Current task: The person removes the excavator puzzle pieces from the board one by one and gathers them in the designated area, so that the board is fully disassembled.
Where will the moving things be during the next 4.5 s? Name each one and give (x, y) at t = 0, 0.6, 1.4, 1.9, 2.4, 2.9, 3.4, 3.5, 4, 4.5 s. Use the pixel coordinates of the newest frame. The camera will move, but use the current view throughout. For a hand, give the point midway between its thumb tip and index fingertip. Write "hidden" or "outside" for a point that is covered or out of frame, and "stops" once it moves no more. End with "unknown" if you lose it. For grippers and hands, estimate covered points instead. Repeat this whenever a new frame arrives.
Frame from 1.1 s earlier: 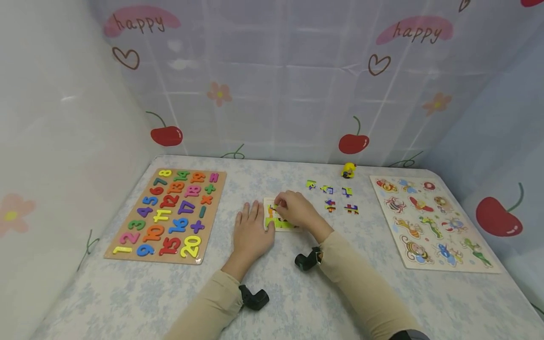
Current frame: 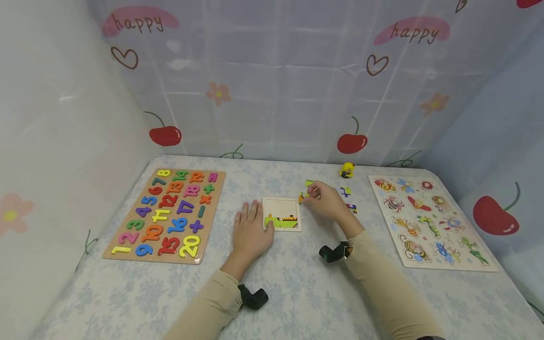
green and red corner jigsaw piece: (292, 222) (292, 222) (292, 222) (292, 221) (291, 219) (316, 220) (353, 230) stops
right hand: (308, 198) (316, 200) (296, 217) (294, 223) (294, 217) (319, 218) (354, 227) (357, 227) (356, 227) (344, 222)

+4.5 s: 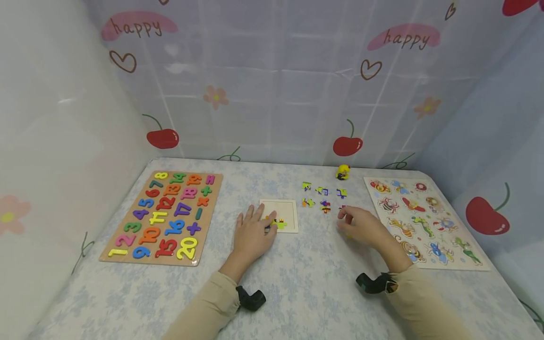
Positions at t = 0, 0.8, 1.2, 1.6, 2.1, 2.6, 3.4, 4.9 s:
green edge jigsaw piece: (280, 224) (280, 224) (278, 224) (277, 221) (313, 223) (327, 226) hidden (331, 227)
left hand: (278, 217) (265, 212) (266, 213) unknown
right hand: (340, 223) (286, 222) (283, 224) (287, 220) (321, 223) (334, 225) (318, 219) (274, 218)

